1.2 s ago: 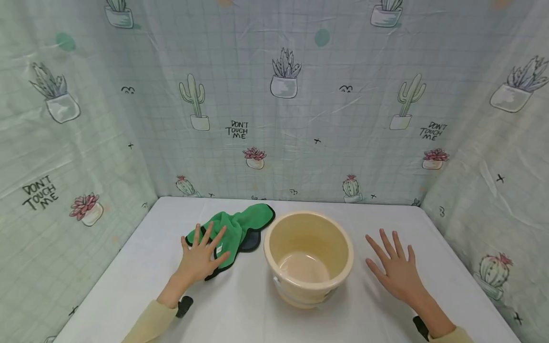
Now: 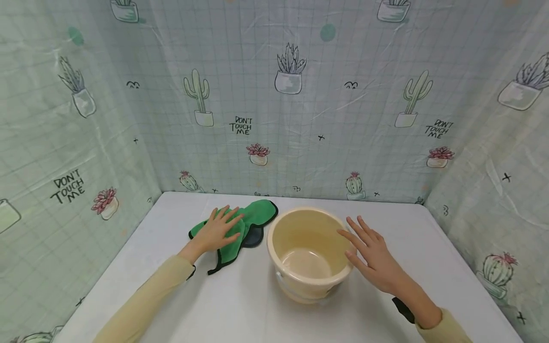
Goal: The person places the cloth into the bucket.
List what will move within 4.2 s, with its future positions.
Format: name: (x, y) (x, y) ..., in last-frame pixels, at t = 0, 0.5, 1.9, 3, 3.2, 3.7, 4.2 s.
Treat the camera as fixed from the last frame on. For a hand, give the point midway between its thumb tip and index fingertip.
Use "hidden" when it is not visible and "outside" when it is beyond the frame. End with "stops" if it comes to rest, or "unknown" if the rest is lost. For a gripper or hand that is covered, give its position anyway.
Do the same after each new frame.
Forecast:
green cloth with black trim: (239, 228) (239, 228) (238, 225) (237, 218) (238, 214) (248, 198) (268, 189)
left hand: (240, 225) (248, 233) (245, 235) (238, 230) (239, 226) (247, 208) (267, 200)
right hand: (341, 242) (329, 244) (331, 243) (330, 243) (331, 243) (332, 241) (336, 239)

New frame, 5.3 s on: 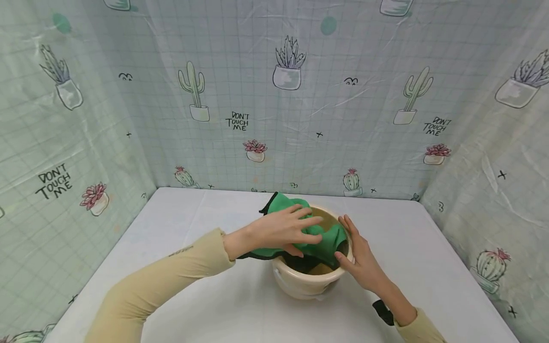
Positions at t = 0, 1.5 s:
left hand: (308, 249) (295, 225)

